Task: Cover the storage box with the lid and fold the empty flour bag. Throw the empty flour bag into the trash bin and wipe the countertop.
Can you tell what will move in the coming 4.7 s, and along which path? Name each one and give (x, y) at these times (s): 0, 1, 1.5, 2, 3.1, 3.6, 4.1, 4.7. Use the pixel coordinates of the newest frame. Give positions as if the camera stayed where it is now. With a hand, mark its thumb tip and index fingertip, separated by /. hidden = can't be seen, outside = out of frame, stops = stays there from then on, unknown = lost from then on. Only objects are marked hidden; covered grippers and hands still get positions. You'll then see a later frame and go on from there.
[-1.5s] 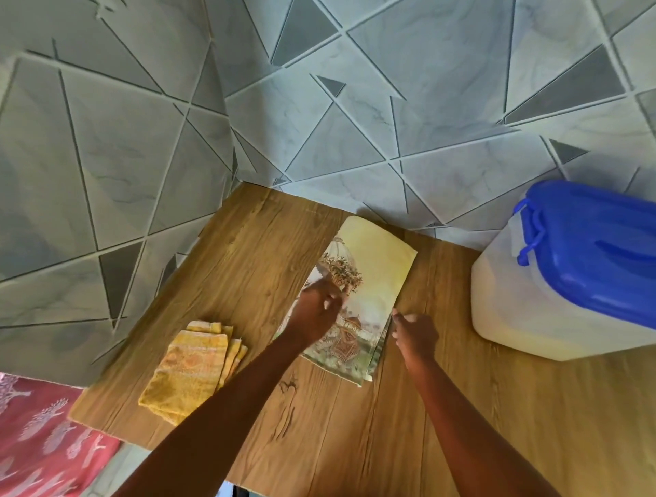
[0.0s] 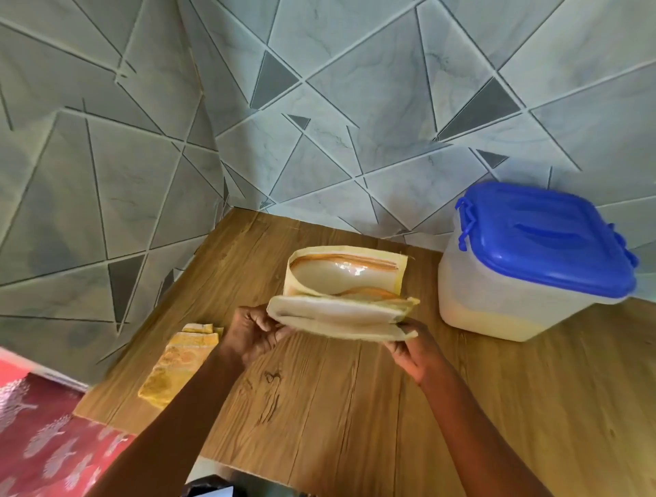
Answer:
folded printed flour bag: (343, 297) (348, 352) (269, 464) outside (213, 484) outside outside hidden
gray plastic dustpan: (218, 493) (218, 493) (218, 493) (218, 493) outside outside outside outside
left hand: (277, 332)/(295, 315) (317, 361)/(309, 325) outside outside outside outside outside outside
right hand: (385, 329)/(375, 314) (380, 352)/(375, 329) (309, 437)/(294, 429) outside (233, 489)/(231, 481) outside outside outside

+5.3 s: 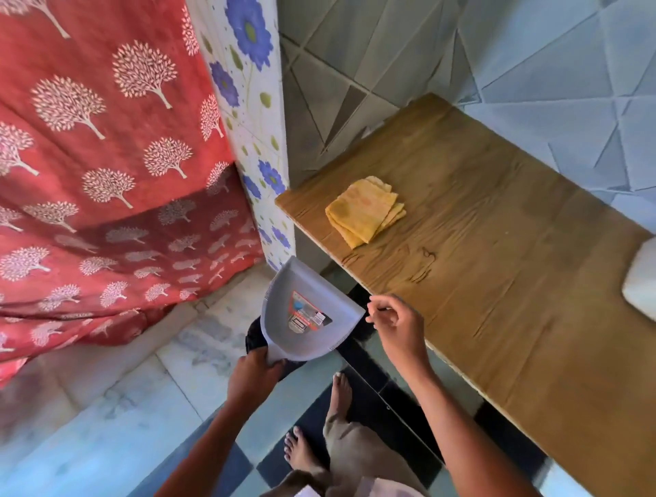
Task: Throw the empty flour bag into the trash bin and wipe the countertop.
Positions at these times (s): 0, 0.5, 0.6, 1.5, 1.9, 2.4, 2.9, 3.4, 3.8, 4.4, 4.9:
gray plastic dustpan: (304, 314) (310, 293) (310, 290) (314, 286) (327, 291) (337, 317) (363, 330) (364, 328) (377, 342) (390, 350) (399, 376)
yellow cloth: (365, 211) (364, 207) (364, 203) (374, 209) (436, 214) (380, 283) (548, 218) (417, 307) (576, 244) (537, 252) (454, 366)
left hand: (280, 365)/(275, 368) (297, 328)/(289, 330) (296, 324)/(291, 324) (300, 308)/(295, 310) (309, 316)/(304, 318) (337, 344)/(323, 345) (367, 357)/(358, 359) (378, 361)/(369, 365) (387, 372)/(377, 372) (404, 383)/(400, 380) (420, 409)/(408, 409)
right hand: (375, 311)/(369, 303) (352, 241)/(353, 211) (369, 233)/(364, 212) (372, 216)/(368, 194) (448, 213)/(455, 193) (386, 295)/(375, 272) (551, 223)/(554, 203) (444, 308)/(428, 285) (575, 246)/(571, 230) (566, 268)/(563, 247) (477, 392)/(457, 365)

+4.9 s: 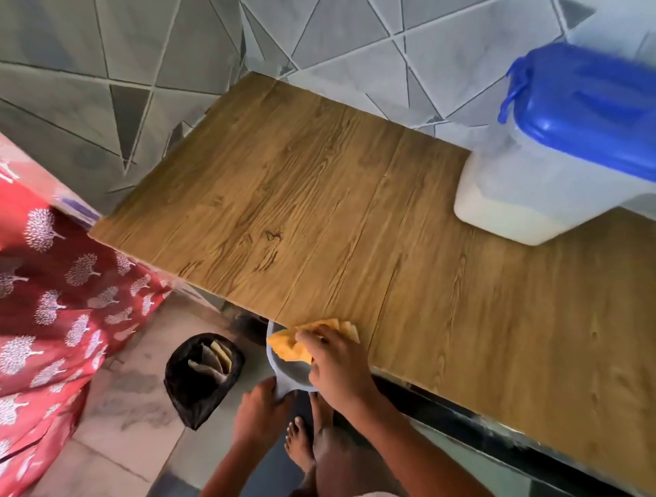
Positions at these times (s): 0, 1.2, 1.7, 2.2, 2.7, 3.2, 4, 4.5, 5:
gray plastic dustpan: (291, 364) (388, 387) (434, 409) (458, 419) (486, 443) (517, 456) (563, 484) (570, 475) (584, 483)
yellow cloth: (308, 340) (509, 244) (474, 366) (555, 329) (615, 336) (557, 427) (606, 470) outside outside
left hand: (291, 395)/(282, 399) (384, 426)/(373, 434) (427, 445)/(425, 451) (457, 460)/(454, 464) (478, 491)/(469, 486) outside outside outside outside
right hand: (322, 359)/(302, 339) (518, 270)/(511, 250) (504, 377)/(480, 350) (540, 358)/(535, 330) (633, 344)/(624, 313) (577, 448)/(548, 425) (622, 489)/(593, 468) outside outside

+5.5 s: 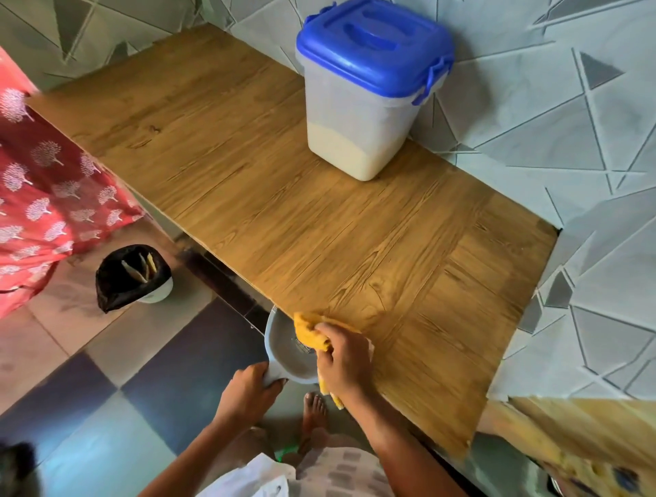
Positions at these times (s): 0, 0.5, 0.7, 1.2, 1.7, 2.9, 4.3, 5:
gray plastic dustpan: (291, 347) (298, 343) (264, 345) (158, 286) (78, 261) (136, 264) (147, 280) (147, 280)
yellow cloth: (323, 338) (361, 301) (270, 332) (133, 245) (85, 221) (128, 240) outside (86, 97)
left hand: (282, 380)/(271, 387) (273, 378)/(266, 381) (254, 380)/(241, 383) (123, 325)/(104, 331) (53, 280)/(52, 286) (109, 277)/(105, 280) outside (63, 100)/(63, 109)
right hand: (321, 347)/(316, 328) (351, 324)/(345, 302) (276, 338)/(264, 321) (144, 243)/(127, 221) (91, 217)/(87, 204) (132, 239)/(127, 231) outside (101, 94)/(107, 90)

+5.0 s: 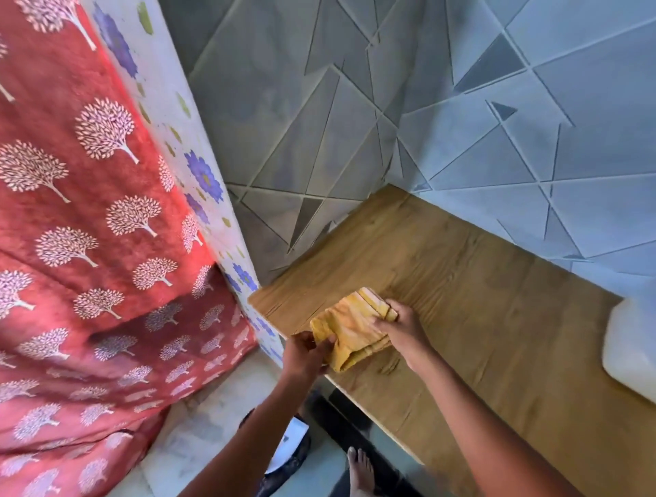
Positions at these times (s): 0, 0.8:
yellow cloth: (354, 327) (358, 307)
left hand: (335, 337)/(329, 345) (356, 324)/(337, 298)
right hand: (368, 322)/(370, 313) (368, 311)/(366, 298)

